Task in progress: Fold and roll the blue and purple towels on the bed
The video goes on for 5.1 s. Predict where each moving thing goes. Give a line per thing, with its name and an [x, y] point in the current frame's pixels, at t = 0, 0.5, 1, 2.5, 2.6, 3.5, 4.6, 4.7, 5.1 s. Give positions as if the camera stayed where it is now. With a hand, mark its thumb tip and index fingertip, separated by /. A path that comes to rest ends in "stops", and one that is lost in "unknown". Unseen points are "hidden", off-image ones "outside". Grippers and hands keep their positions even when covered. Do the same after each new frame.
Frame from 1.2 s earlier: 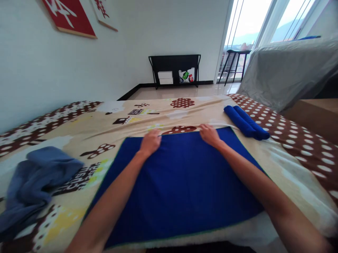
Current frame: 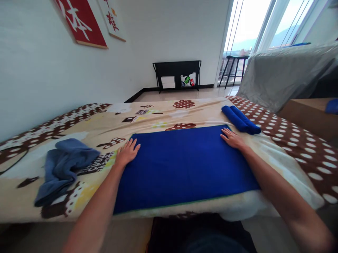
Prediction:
left hand: [138, 145]/[135, 140] [179, 148]/[178, 140] [112, 185]/[116, 171] [98, 224]/[102, 201] [100, 224]/[105, 202] [128, 185]/[126, 168] [158, 137]/[157, 133] [146, 137]/[144, 133] [171, 129]/[170, 124]
right hand: [222, 134]/[221, 130] [190, 149]/[190, 140] [253, 161]/[247, 153] unknown

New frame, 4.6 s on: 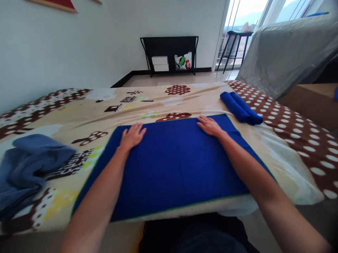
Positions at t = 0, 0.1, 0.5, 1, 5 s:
blue towel with green trim: [177, 162] [177, 162] [177, 162] [178, 161] [179, 117]
left hand: [147, 130]/[145, 125] [132, 131]/[130, 126] [161, 121]/[161, 114] [174, 122]/[174, 120] unknown
right hand: [197, 125]/[196, 120] [214, 122]/[212, 116] [205, 142]/[198, 135] [195, 215]/[184, 201] [269, 112]/[265, 112]

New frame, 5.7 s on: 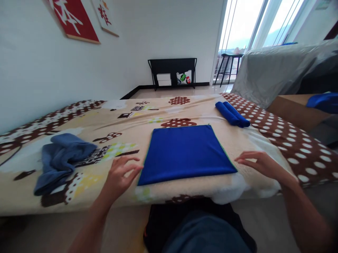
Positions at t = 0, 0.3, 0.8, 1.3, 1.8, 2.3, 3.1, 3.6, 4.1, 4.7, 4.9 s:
left hand: [143, 168]/[144, 169] [185, 159]/[190, 146] [168, 165]/[167, 151] [156, 169]/[155, 157] [162, 143]/[162, 136] [177, 134]/[178, 128] [183, 167]/[185, 156] [141, 188]/[149, 175] [136, 181]/[140, 178] [143, 170]/[147, 168] [150, 170]/[151, 170]
right hand: [237, 162]/[232, 164] [190, 160]/[180, 153] [204, 160]/[202, 148] [219, 160]/[219, 148] [203, 142]/[204, 134] [180, 135]/[178, 130] [186, 165]/[185, 154] [232, 176]/[224, 164] [239, 168]/[232, 166] [232, 162]/[229, 158] [228, 163]/[227, 161]

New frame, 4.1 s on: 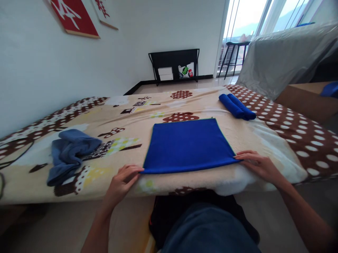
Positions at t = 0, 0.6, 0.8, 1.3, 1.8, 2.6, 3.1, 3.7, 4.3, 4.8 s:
left hand: [139, 174]/[143, 171] [146, 163]/[149, 162] [153, 164]/[153, 164] [180, 168]/[184, 162] [156, 175]/[158, 162] [140, 171]/[147, 166] [148, 168]/[149, 162] [154, 178]/[156, 165] [153, 169]/[154, 158] [160, 160]/[159, 150]
right hand: [243, 161]/[236, 160] [235, 155]/[232, 151] [231, 156]/[230, 155] [204, 163]/[199, 161] [226, 167]/[218, 156] [238, 158]/[233, 155] [232, 155]/[229, 151] [228, 166]/[222, 156] [222, 159]/[221, 149] [214, 152]/[213, 143]

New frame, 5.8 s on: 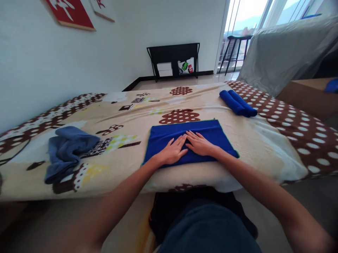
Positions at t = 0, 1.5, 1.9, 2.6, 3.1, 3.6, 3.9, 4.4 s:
left hand: [185, 149]/[185, 137] [142, 166]/[146, 162] [141, 167]/[142, 161] [165, 168]/[166, 156] [167, 159]/[165, 149] [180, 149]/[182, 141] [154, 148]/[156, 140] [156, 169]/[164, 160]
right hand: [188, 144]/[186, 135] [237, 155]/[232, 152] [241, 156]/[237, 156] [221, 159]/[216, 149] [217, 149]/[216, 141] [194, 151]/[191, 142] [224, 139]/[223, 132] [231, 156]/[224, 153]

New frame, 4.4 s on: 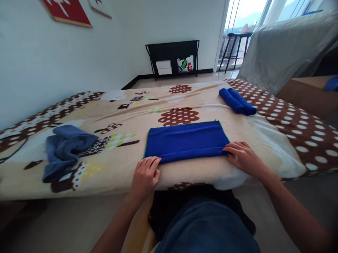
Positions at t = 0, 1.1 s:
left hand: [155, 168]/[162, 159] [170, 159]/[175, 151]
right hand: [229, 154]/[223, 152] [210, 154]/[202, 151]

